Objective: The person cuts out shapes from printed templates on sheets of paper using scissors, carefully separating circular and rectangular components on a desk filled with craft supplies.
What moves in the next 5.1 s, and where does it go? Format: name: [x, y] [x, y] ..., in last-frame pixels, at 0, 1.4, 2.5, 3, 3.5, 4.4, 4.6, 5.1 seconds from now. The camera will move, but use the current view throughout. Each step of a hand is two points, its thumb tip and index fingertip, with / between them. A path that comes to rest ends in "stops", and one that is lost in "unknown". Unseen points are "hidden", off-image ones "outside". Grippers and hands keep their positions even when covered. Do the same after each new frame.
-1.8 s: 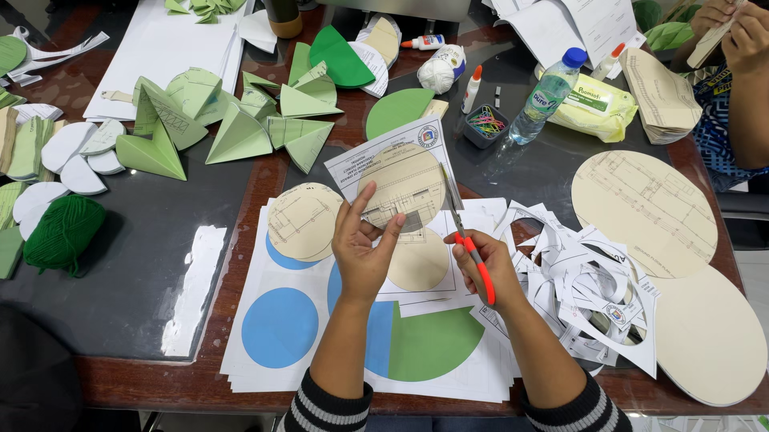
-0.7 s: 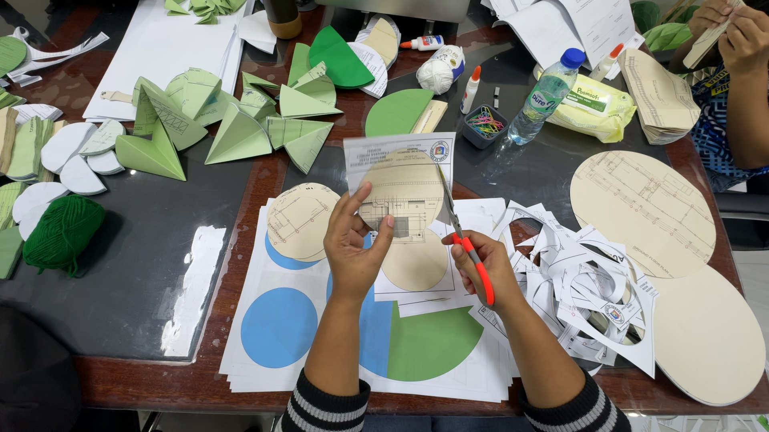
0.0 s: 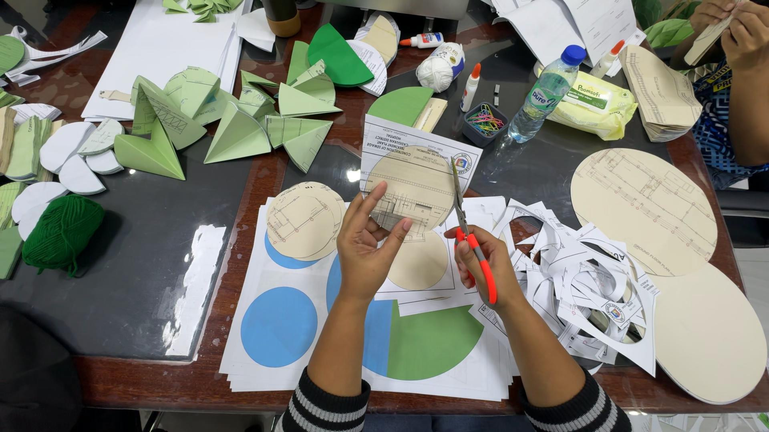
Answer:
white paper offcut with letterhead: [459, 161] [463, 183] [455, 192] [441, 167] [450, 155] [447, 160] [451, 163] [457, 170]
left hand: [410, 222]/[387, 182] [401, 222]/[388, 187] [401, 225]/[384, 181] [390, 217]/[381, 183] [407, 227]/[393, 185] [392, 214]/[377, 180] [400, 219]/[381, 180] [401, 221]/[382, 183]

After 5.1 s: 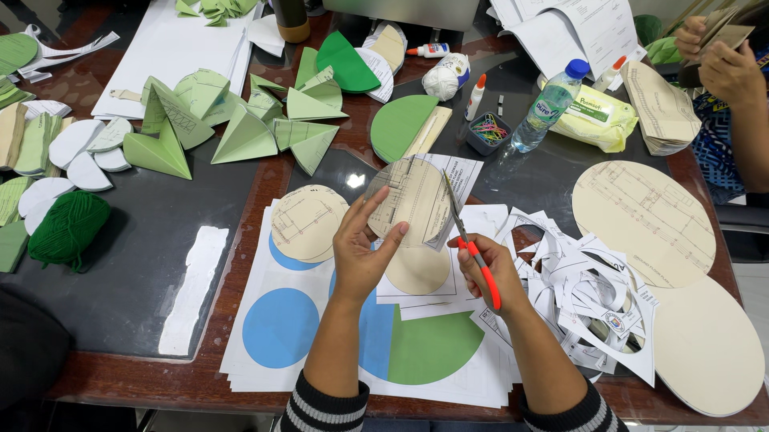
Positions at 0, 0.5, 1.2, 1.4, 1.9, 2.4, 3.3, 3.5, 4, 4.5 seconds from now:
red-handled scissors: [466, 242] [466, 244] [470, 242] [469, 243] [473, 241] [470, 243] [471, 243] [471, 244] [469, 246] [482, 233]
beige printed paper circle: [407, 202] [404, 196] [410, 202] [407, 199] [414, 205] [408, 200] [410, 204] [408, 200] [399, 198] [306, 224]
white paper offcut with letterhead: [463, 178] [462, 181] [470, 195] [467, 199] [472, 206] [464, 211] [458, 215] [456, 215] [448, 216] [430, 209]
left hand: [406, 226]/[389, 188] [401, 220]/[386, 188] [404, 225]/[394, 193] [398, 221]/[390, 190] [409, 231]/[398, 192] [398, 223]/[390, 191] [406, 230]/[391, 189] [402, 227]/[387, 188] [392, 224]/[377, 186] [299, 231]/[271, 207]
right hand: [457, 247]/[448, 250] [455, 250]/[449, 251] [458, 247]/[452, 249] [456, 249]/[451, 251] [463, 245]/[452, 245] [458, 250]/[453, 250] [461, 248]/[455, 248] [459, 250]/[454, 250] [455, 252]/[453, 254] [464, 235]/[466, 238]

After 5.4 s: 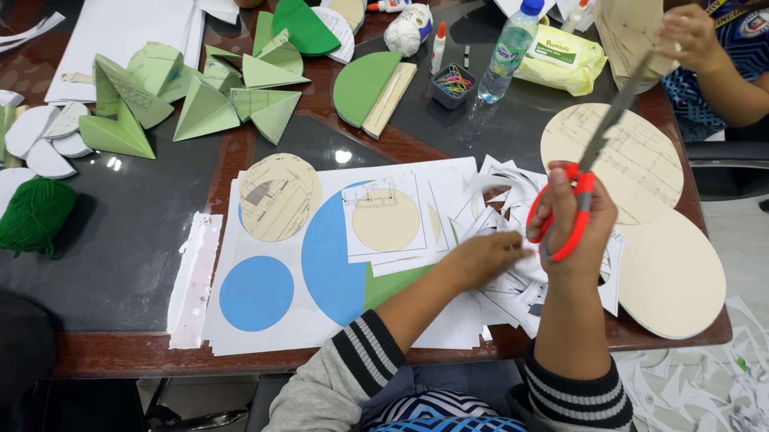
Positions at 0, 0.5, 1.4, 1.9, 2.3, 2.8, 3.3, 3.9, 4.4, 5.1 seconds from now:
red-handled scissors: [586, 168] [506, 185] [458, 172] [467, 172] [428, 192] [429, 195] [424, 196] [426, 195] [435, 192] [435, 190]
white sheet with beige circle: [384, 220] [388, 217] [377, 208] [395, 169] [355, 140] [360, 144] [353, 142] [353, 133] [370, 144] [367, 140]
left hand: [511, 259]/[530, 250] [377, 219]/[345, 201] [354, 192]/[351, 178] [368, 185]/[338, 139] [332, 167]/[321, 144] [336, 170]/[326, 146] [322, 168]/[312, 152] [354, 177]/[331, 138] [364, 185]/[348, 145] [363, 185]/[345, 150]
right hand: [557, 171]/[545, 173] [486, 181]/[487, 186] [429, 185]/[450, 162] [433, 182]/[446, 170] [416, 198]/[414, 196] [416, 202]/[415, 197] [411, 204]/[410, 201] [413, 203]/[410, 200] [422, 197]/[419, 195] [421, 197]/[417, 198]

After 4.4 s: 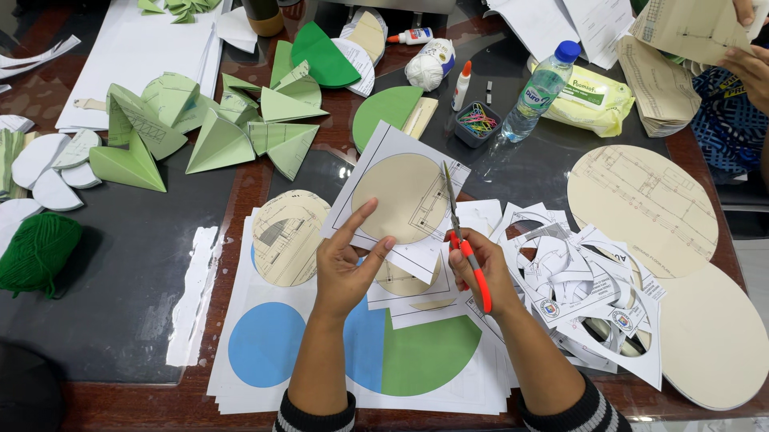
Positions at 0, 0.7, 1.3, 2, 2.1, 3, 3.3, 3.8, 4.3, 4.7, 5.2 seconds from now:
left hand: [392, 240]/[375, 199] [390, 239]/[371, 203] [386, 234]/[369, 202] [393, 240]/[375, 202] [391, 240]/[374, 201] [384, 234]/[359, 194] [392, 242]/[370, 199] [381, 234]/[361, 195] [379, 241]/[367, 200] [375, 240]/[363, 198] [359, 229]/[336, 192]

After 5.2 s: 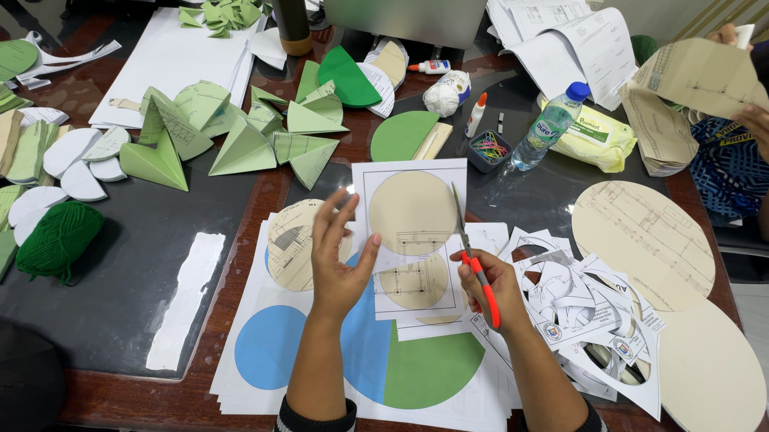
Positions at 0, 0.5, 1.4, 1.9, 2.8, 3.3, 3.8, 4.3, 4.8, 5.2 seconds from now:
white sheet with beige circle: [412, 212] [442, 198] [414, 197] [402, 209] [417, 215] [412, 212] [405, 210] [398, 207] [405, 208] [414, 210]
left hand: [377, 238]/[359, 202] [401, 229]/[440, 244] [394, 229]/[392, 218] [404, 233]/[394, 216] [418, 239]/[413, 229] [411, 237]/[402, 223] [401, 233]/[397, 225] [392, 229]/[375, 214] [393, 230]/[375, 205] [403, 234]/[385, 207]

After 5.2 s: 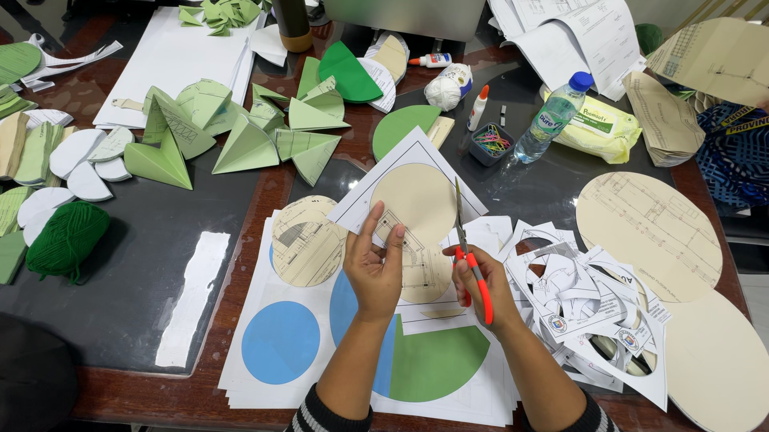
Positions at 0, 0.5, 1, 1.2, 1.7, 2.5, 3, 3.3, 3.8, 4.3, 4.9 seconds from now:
left hand: [402, 231]/[383, 204] [395, 228]/[385, 208] [413, 235]/[389, 205] [414, 238]/[392, 207] [406, 234]/[388, 206] [411, 238]/[394, 206] [402, 232]/[391, 209] [408, 235]/[388, 201] [414, 241]/[398, 208] [402, 233]/[391, 208] [417, 241]/[402, 202]

